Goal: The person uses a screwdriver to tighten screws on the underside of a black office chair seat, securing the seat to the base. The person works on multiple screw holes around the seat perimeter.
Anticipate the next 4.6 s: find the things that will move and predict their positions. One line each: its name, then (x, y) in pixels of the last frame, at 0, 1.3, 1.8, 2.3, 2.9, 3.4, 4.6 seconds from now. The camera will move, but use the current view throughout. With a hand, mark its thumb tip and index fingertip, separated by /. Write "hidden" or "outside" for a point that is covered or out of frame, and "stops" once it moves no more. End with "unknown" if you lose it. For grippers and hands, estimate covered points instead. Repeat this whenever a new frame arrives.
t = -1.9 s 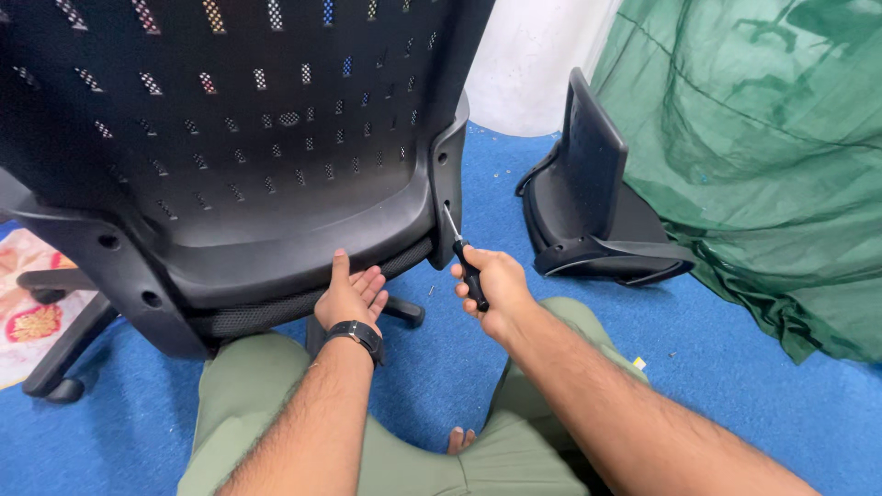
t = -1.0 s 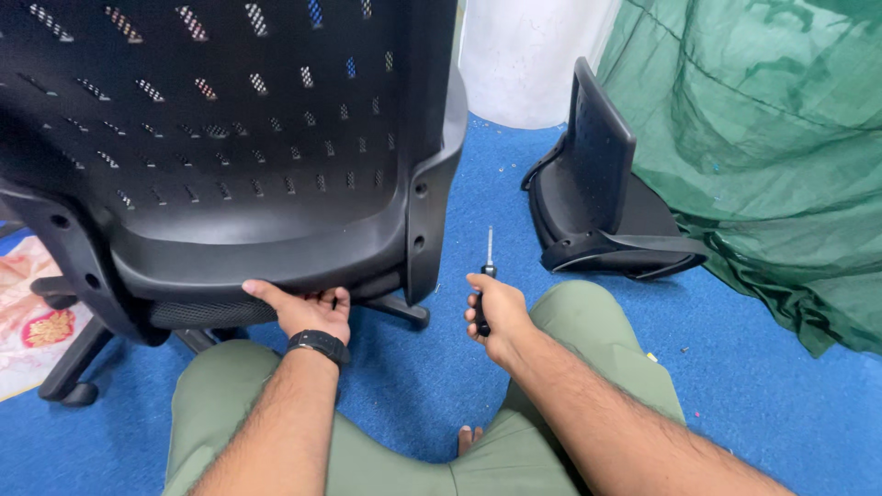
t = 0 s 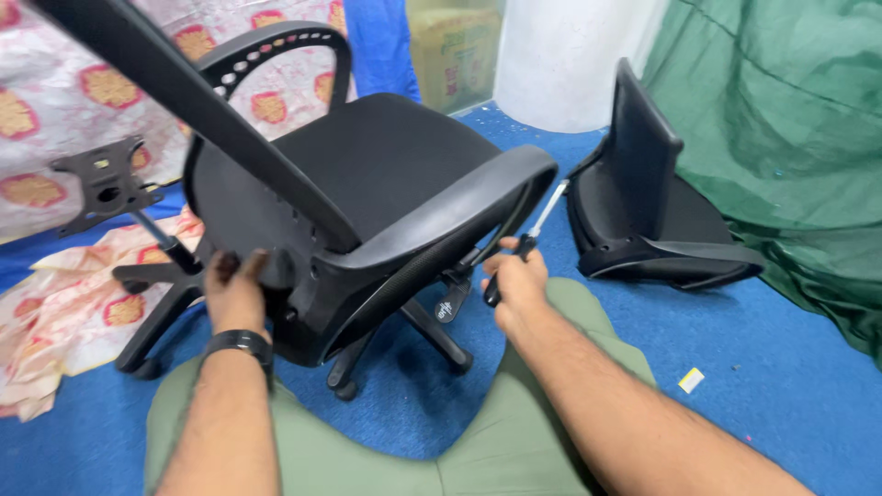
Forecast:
black-handled screwdriver: (525, 245) (553, 270) (545, 278) (497, 256) (632, 292) (606, 304) (604, 301)
black wheeled office chair: (338, 214) (357, 200) (404, 191) (439, 175) (449, 169) (450, 166) (435, 182)
left hand: (262, 249)/(226, 246) (325, 291)/(229, 301) (302, 251)/(285, 242) (290, 261)/(293, 257) (350, 277)/(360, 279) (343, 279)/(350, 280) (337, 296)/(322, 296)
right hand: (490, 268)/(504, 243) (514, 294)/(511, 269) (507, 306)/(505, 288) (480, 312)/(479, 285) (588, 273)/(609, 285) (575, 271)/(580, 284) (564, 284)/(577, 287)

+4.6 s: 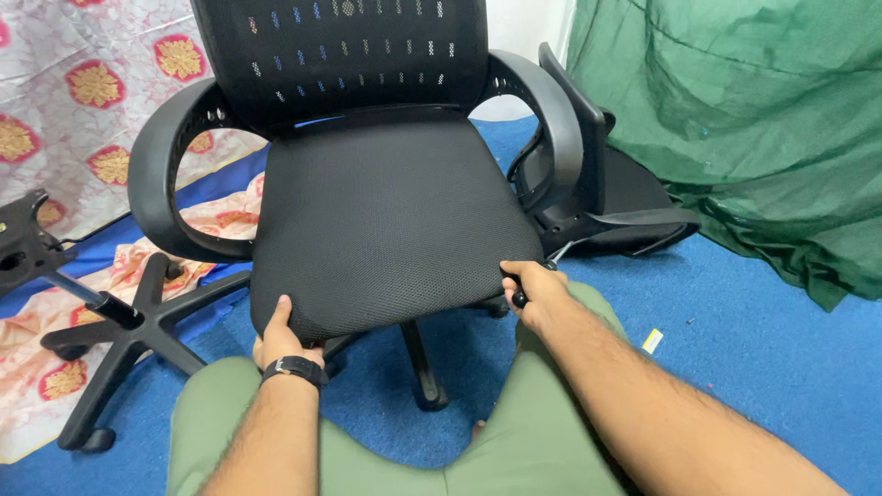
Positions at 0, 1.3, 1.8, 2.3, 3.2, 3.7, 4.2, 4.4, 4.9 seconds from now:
black-handled screwdriver: (540, 274) (455, 255) (445, 271) (541, 263) (442, 283) (468, 293) (523, 270) (508, 270) (495, 284)
black wheeled office chair: (372, 179) (409, 176) (412, 172) (397, 165) (377, 172) (356, 174) (361, 181) (355, 174) (345, 183)
left hand: (287, 298)/(274, 301) (406, 337)/(400, 327) (391, 302)/(370, 246) (472, 334)/(480, 270) (345, 253)/(336, 266) (392, 270)/(392, 294) (358, 241)/(361, 260) (323, 230)/(355, 233) (326, 254)/(352, 253)
right hand: (503, 263)/(515, 265) (448, 285)/(442, 256) (457, 307)/(441, 281) (520, 274)/(529, 250) (441, 293)/(436, 265) (435, 291)/(458, 272) (494, 291)/(533, 262) (481, 290)/(520, 259) (466, 293)/(508, 262)

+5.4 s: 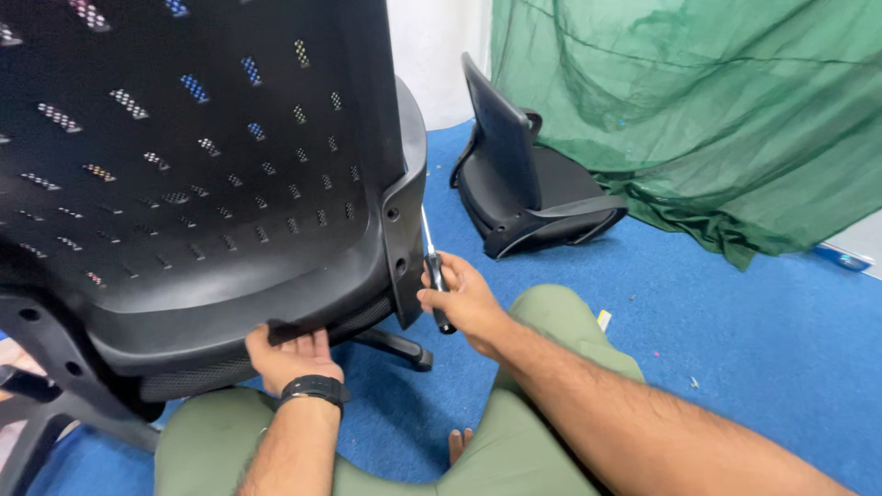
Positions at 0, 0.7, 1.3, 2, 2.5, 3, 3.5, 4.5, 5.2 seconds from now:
black-handled screwdriver: (436, 270) (442, 265) (439, 278) (425, 319) (423, 317) (425, 314) (425, 316) (429, 305) (423, 309)
black wheeled office chair: (227, 234) (234, 249) (218, 247) (213, 256) stops
left hand: (257, 323)/(276, 316) (346, 285)/(361, 285) (375, 275)/(378, 268) (374, 279)/(370, 278) (386, 284)/(370, 285) (387, 281)/(368, 291) (373, 275)/(370, 288) (388, 281)/(363, 291) (390, 280)/(359, 282)
right hand: (420, 297)/(424, 260) (434, 293)/(435, 255) (428, 289)/(433, 272) (433, 322)/(419, 330) (432, 321)/(413, 329) (435, 320)/(418, 326) (431, 324)/(420, 335) (430, 313)/(434, 332) (416, 315)/(422, 338)

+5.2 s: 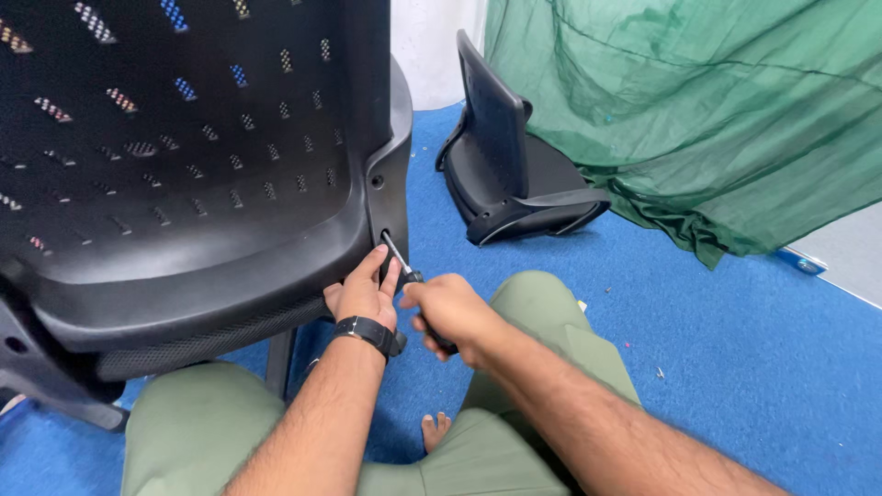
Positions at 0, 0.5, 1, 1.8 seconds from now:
black-handled screwdriver: (415, 282) (419, 276) (423, 255) (426, 266)
right hand: (407, 287)/(412, 312) (428, 267)/(410, 282) (428, 271)/(438, 271) (423, 274)/(438, 291)

